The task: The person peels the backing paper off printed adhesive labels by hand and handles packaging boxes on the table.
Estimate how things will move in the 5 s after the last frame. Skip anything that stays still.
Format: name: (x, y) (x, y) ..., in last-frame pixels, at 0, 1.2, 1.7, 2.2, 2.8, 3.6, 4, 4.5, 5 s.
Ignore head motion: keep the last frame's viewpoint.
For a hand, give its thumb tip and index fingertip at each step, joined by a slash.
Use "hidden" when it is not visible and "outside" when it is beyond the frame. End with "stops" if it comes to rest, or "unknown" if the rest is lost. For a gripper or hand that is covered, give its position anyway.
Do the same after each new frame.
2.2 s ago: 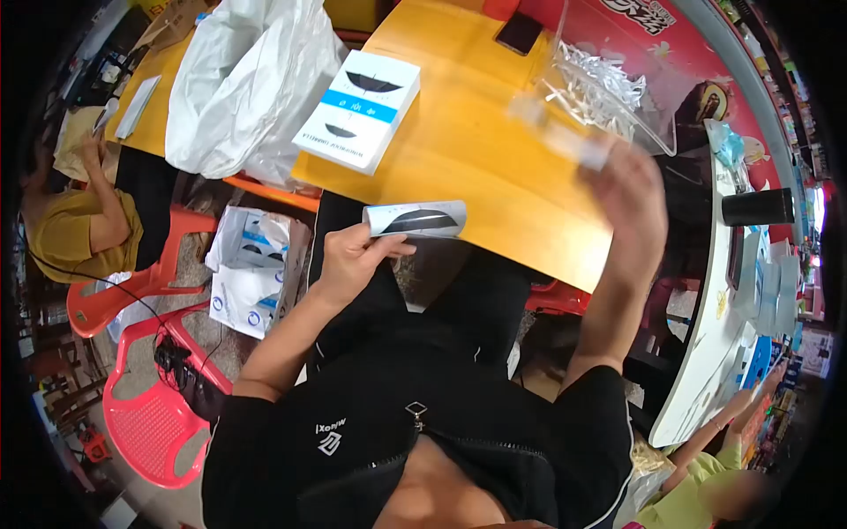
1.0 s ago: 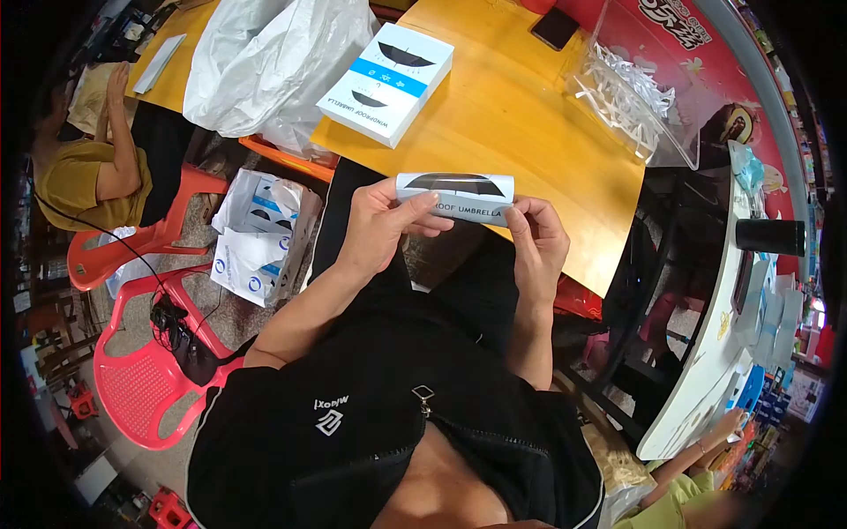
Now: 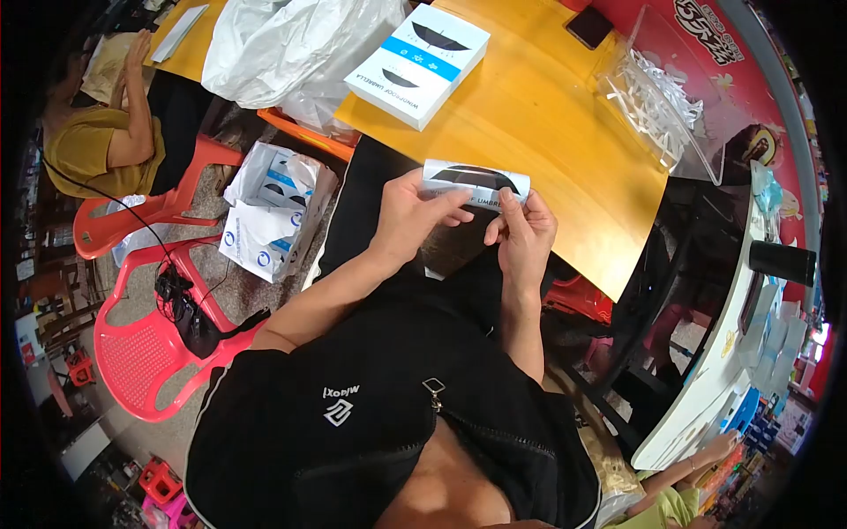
printed umbrella label sheet: (476, 185) (471, 217) (285, 16) hidden hidden hidden hidden hidden hidden
printed umbrella label sheet: (420, 61) (420, 61) (420, 61) (420, 61) (417, 59) (503, 134) (505, 212) (505, 206) (502, 216)
left hand: (463, 191)/(465, 181) (429, 200)/(426, 205) (232, 51)/(241, 55) (361, 179)/(334, 149) unknown
right hand: (507, 192)/(499, 191) (510, 238)/(515, 259) (514, 220)/(495, 217) (450, 171)/(462, 138) (405, 111)/(406, 94) (556, 207)/(547, 197) (576, 262)/(583, 252) (566, 225)/(565, 225) (554, 207)/(552, 205)

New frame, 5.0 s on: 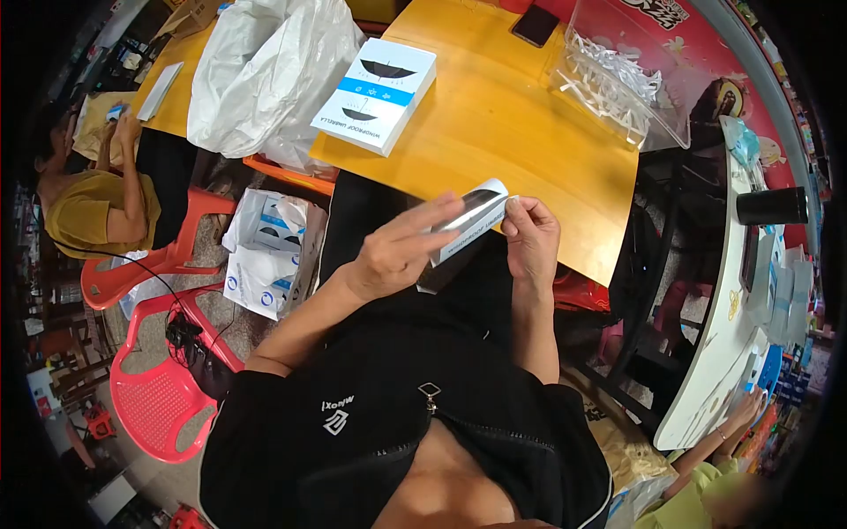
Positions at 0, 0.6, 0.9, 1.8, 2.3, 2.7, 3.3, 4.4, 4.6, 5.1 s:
printed umbrella label sheet: (468, 221) (491, 211) (486, 213) (486, 220) (477, 217) (471, 222) (467, 224) stops
left hand: (430, 238)/(453, 231) (437, 215)/(451, 220) (445, 220)/(459, 214) (452, 240)/(466, 234) (456, 244)/(459, 235) (448, 232)/(450, 224) (438, 226)/(443, 225) stops
right hand: (513, 203)/(512, 201) (543, 209)/(542, 206) (537, 208)/(535, 205) (529, 211)/(530, 213) (518, 212)/(520, 216) (509, 218)/(508, 217) (504, 220)/(504, 217) stops

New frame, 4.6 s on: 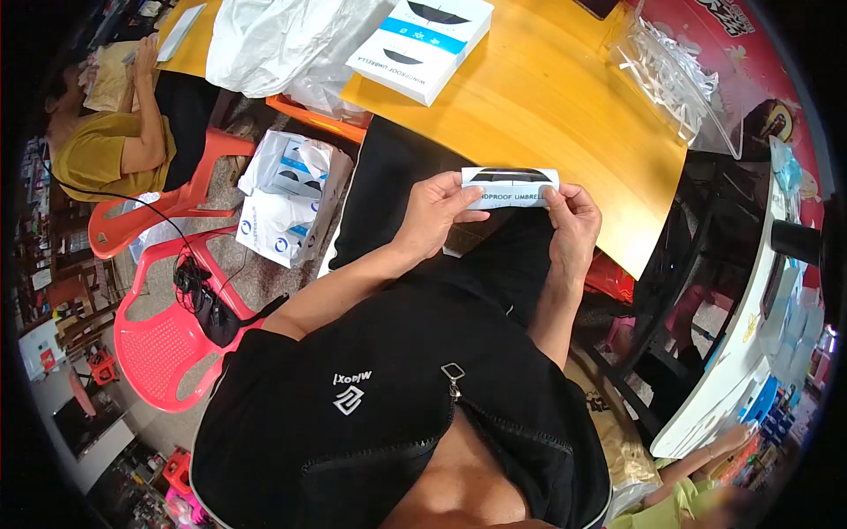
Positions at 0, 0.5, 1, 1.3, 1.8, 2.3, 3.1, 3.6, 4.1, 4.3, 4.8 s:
printed umbrella label sheet: (510, 188) (509, 188) (509, 192) (511, 194) (506, 192) (499, 181) (497, 177) (489, 172) (495, 192) (496, 198) (490, 191)
left hand: (478, 189)/(487, 181) (478, 189)/(485, 184) (490, 205)/(498, 192) (486, 201)/(495, 191) (481, 197)/(492, 188) (474, 196)/(470, 191) (473, 199)/(448, 202) (459, 196)/(451, 192) (448, 208)/(446, 212) (452, 210)/(452, 214) (446, 207)/(455, 204)
right hand: (549, 188)/(550, 185) (549, 189)/(549, 188) (550, 191)/(549, 191) (553, 194)/(552, 193) (548, 192)/(548, 192) (546, 206)/(551, 190) (536, 207)/(542, 202) (538, 204)/(541, 189) (531, 211)/(528, 206) (526, 212)/(523, 203) (530, 205)/(527, 205)

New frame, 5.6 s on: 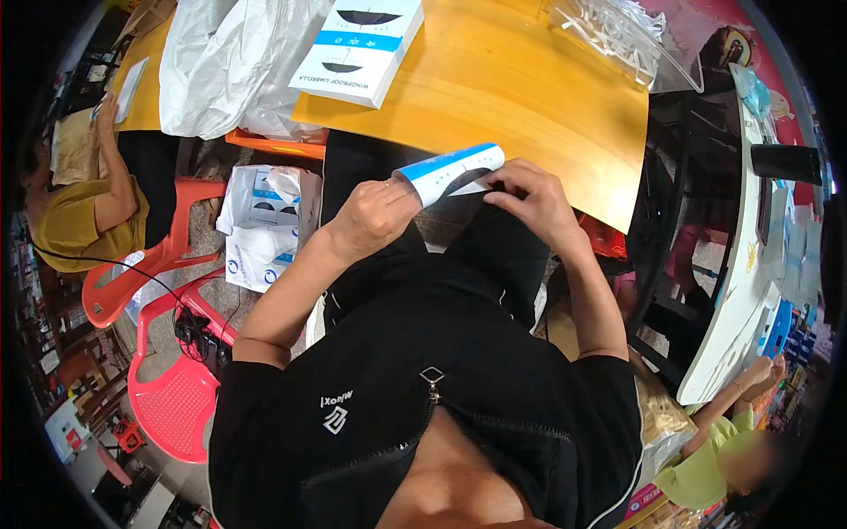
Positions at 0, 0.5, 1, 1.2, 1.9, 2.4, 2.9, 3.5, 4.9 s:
printed umbrella label sheet: (450, 175) (448, 166) (455, 168) (458, 167) (463, 175) (461, 185) (457, 176) (464, 172) (457, 149)
left hand: (412, 199)/(409, 202) (425, 194)/(414, 198) (426, 195)/(418, 197) (427, 193)/(418, 198) (415, 202)/(417, 200) (419, 210)/(422, 209) (419, 202)/(413, 206) (420, 194)/(419, 197) (422, 158)/(433, 145)
right hand: (495, 201)/(493, 184) (492, 187)/(494, 181) (495, 188)/(497, 185) (496, 187)/(496, 184) (508, 183)/(504, 183) (495, 190)/(493, 187) (517, 182)/(511, 180) (508, 220)/(515, 218) (514, 146)/(517, 151)

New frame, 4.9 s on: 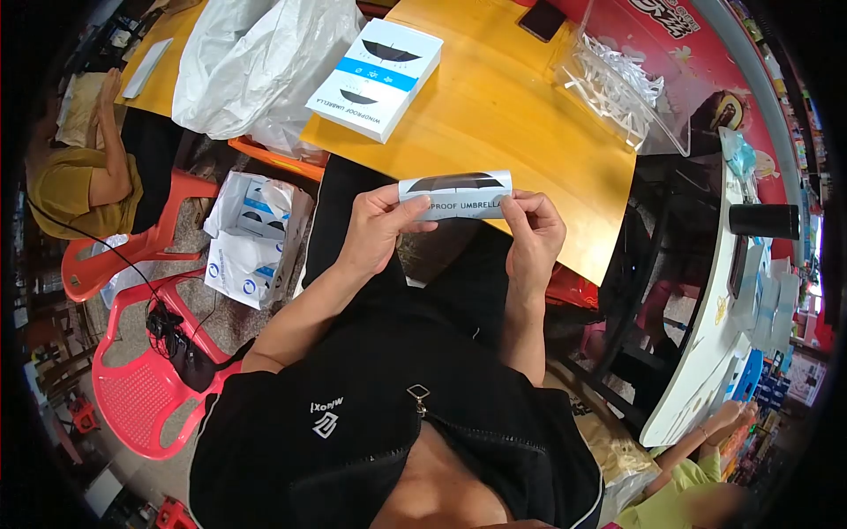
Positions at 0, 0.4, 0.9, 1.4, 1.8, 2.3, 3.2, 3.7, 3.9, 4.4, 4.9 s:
printed umbrella label sheet: (455, 196) (439, 200) (441, 205) (452, 211) (463, 216) (429, 256) (411, 274) (401, 264) (384, 252) (365, 229) (388, 237)
left hand: (423, 199)/(434, 189) (412, 202)/(420, 193) (431, 213)/(429, 197) (440, 214)/(438, 204) (421, 215)/(426, 216) (386, 245)/(389, 243) (365, 266)/(368, 267) (374, 239)/(393, 233) (362, 224)/(380, 222) (363, 218)/(359, 195) (402, 264)/(389, 229)
right hand: (506, 199)/(509, 204) (486, 203)/(491, 190) (464, 208)/(466, 205) (478, 214)/(477, 209) (509, 212)/(490, 215) (483, 258)/(474, 264) (458, 280)/(451, 281) (430, 296)/(435, 296) (422, 289)/(421, 284) (416, 247)/(402, 223) (386, 270)/(387, 250)

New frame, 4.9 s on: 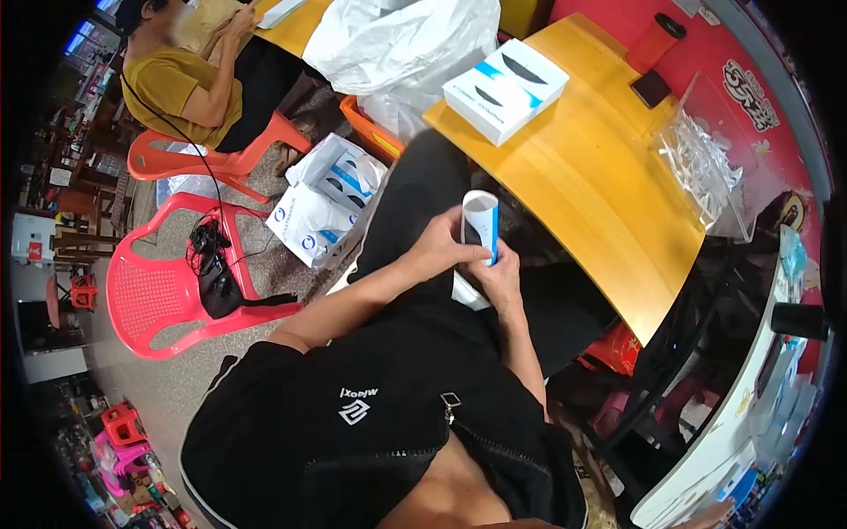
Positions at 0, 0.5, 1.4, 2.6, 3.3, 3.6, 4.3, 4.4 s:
printed umbrella label sheet: (479, 227) (407, 77) hidden hidden hidden hidden hidden hidden
printed umbrella label sheet: (507, 85) (507, 85) (518, 89) (571, 131) (546, 217) (544, 225) (555, 216) (554, 216)
left hand: (486, 253)/(483, 220) (411, 71)/(411, 71) (503, 141)/(508, 91) (518, 151)/(521, 138) (528, 207)/(550, 191) (533, 230)/(555, 216) (534, 209)/(545, 220) (542, 216)/(552, 224)
right hand: (465, 257)/(472, 241) (490, 257)/(488, 246) (486, 251)/(484, 248) (568, 202)/(576, 183) (597, 233)/(599, 230) (584, 222)/(581, 221) (603, 224)/(603, 219) (603, 225)/(603, 221)

